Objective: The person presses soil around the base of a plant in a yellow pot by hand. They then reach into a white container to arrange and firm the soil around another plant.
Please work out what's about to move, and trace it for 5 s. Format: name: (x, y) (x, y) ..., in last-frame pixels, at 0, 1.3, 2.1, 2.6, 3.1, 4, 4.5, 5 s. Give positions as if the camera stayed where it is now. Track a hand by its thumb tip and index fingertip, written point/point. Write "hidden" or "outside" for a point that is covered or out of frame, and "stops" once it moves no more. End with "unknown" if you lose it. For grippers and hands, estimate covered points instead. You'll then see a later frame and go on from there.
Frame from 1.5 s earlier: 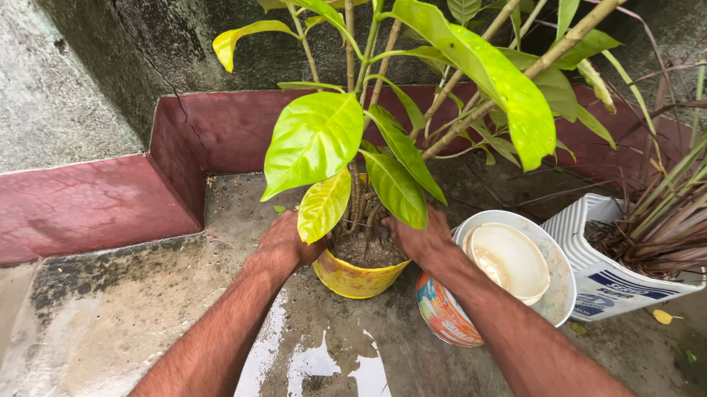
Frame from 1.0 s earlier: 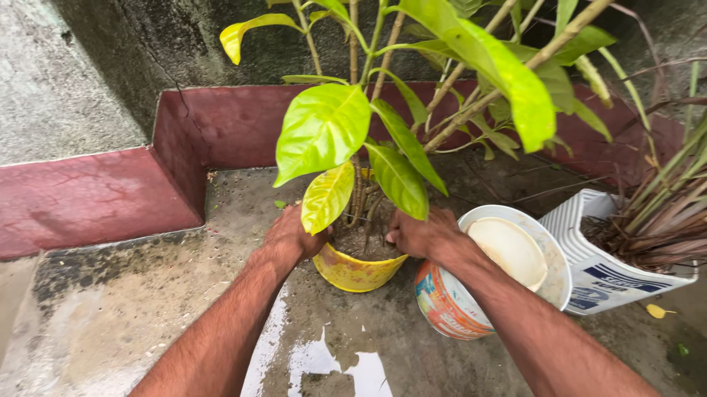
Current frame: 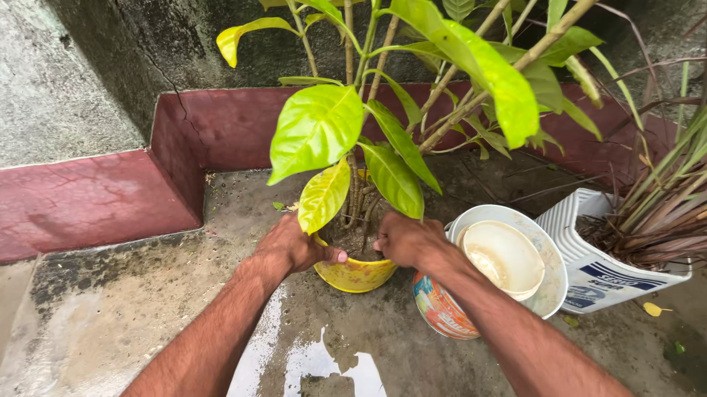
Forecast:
right hand: (374, 246)/(387, 245) (398, 228)/(402, 215) (409, 212)/(406, 190) (406, 224)/(401, 220) (396, 224)/(402, 212) (396, 217)/(393, 193) (409, 226)/(412, 216) (399, 226)/(408, 223)

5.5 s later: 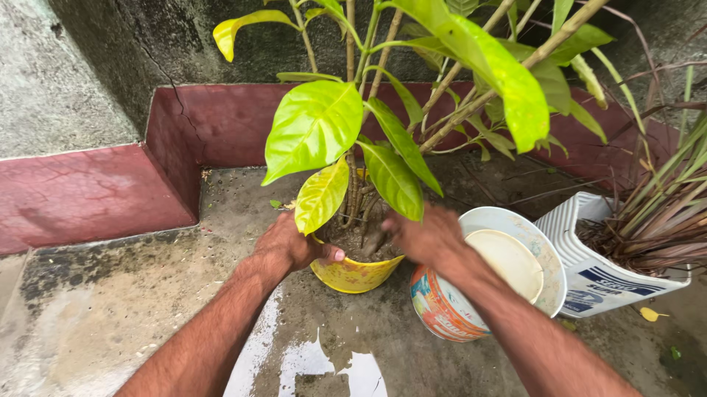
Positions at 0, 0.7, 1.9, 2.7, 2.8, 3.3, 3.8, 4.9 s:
left hand: (341, 261)/(325, 216) (329, 269)/(320, 219) (343, 257)/(327, 213) stops
right hand: (396, 236)/(392, 225) (362, 235)/(360, 234) (393, 245)/(392, 239) (406, 216)/(403, 202) (393, 223)/(396, 215) (412, 222)/(407, 191) (401, 228)/(411, 221) (410, 212)/(415, 207)

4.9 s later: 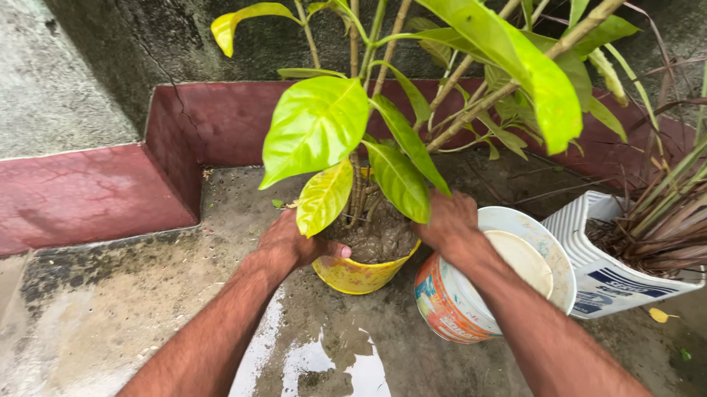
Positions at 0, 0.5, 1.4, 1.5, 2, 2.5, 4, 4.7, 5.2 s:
right hand: (413, 213)/(418, 207) (408, 207)/(405, 190) (392, 206)/(391, 193) (391, 201)/(391, 193) (398, 211)/(395, 195) (408, 227)/(402, 201) (365, 230)/(369, 227) (359, 236)/(360, 234) (392, 240)/(387, 233)

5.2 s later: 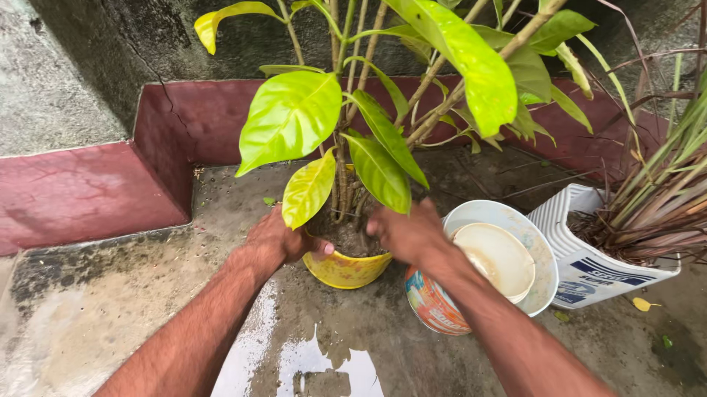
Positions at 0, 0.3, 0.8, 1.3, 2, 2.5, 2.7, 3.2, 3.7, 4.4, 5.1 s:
left hand: (328, 254)/(311, 208) (326, 257)/(313, 209) (327, 259)/(315, 209) (328, 260)/(314, 214) (331, 257)/(314, 207) (310, 258)/(318, 223) (293, 242)/(309, 221) (314, 215)/(308, 196) (314, 214)/(305, 192) (313, 217)/(302, 198) (309, 227)/(292, 201)
right hand: (383, 236)/(378, 229) (374, 235)/(373, 231) (385, 197)/(384, 166) (400, 212)/(392, 178) (391, 225)/(398, 217) (342, 234)/(338, 224) (331, 238)/(325, 225) (402, 213)/(399, 194) (376, 173)/(366, 172) (382, 183)/(381, 174) (379, 193)/(377, 182)

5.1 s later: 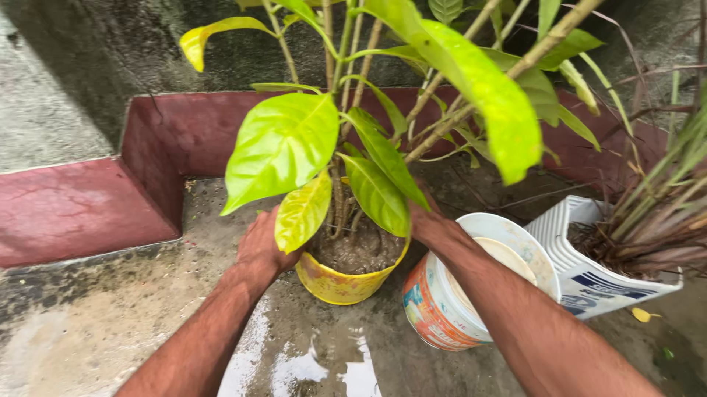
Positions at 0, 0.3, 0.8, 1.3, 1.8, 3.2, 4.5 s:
left hand: (307, 237)/(290, 210) (304, 237)/(294, 225) (309, 231)/(295, 216) (304, 234)/(298, 225) (308, 245)/(301, 230) (308, 241)/(300, 206) (330, 166)/(336, 159)
right hand: (378, 201)/(376, 190) (385, 220)/(388, 207) (388, 217)/(389, 203) (388, 223)/(381, 210) (386, 232)/(388, 220) (385, 236)/(381, 225) (374, 222)/(372, 212)

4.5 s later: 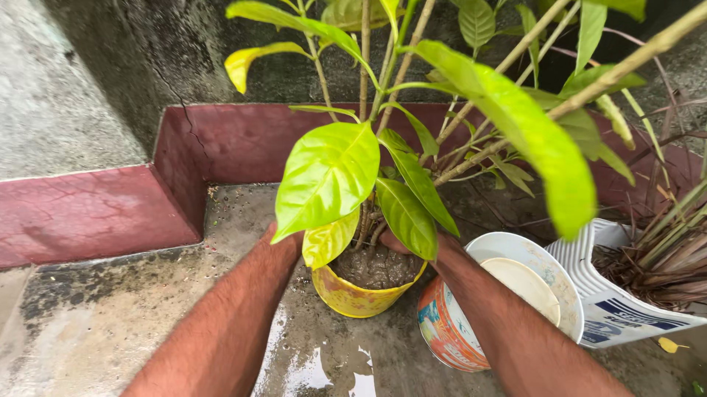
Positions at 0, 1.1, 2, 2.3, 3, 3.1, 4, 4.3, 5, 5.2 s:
leafy green plant: (394, 143) (394, 143) (394, 143) (394, 143) (394, 143) (394, 143) (431, 51) outside outside outside
left hand: (346, 174)/(351, 167) (335, 205)/(347, 214) (351, 230)/(350, 222) (350, 232)/(350, 218) (349, 228)/(350, 222) (340, 198)/(347, 199) (371, 182)/(370, 193) (380, 183)/(379, 163) (399, 177)/(380, 179) (413, 188)/(379, 156)
right hand: (387, 232)/(384, 221) (378, 247)/(376, 235) (361, 241)/(369, 224) (368, 239)/(369, 227) (388, 213)/(384, 199) (400, 200)/(392, 192) (428, 181)/(427, 166) (454, 149)/(452, 147) (449, 163)/(437, 147) (448, 174)/(464, 129)

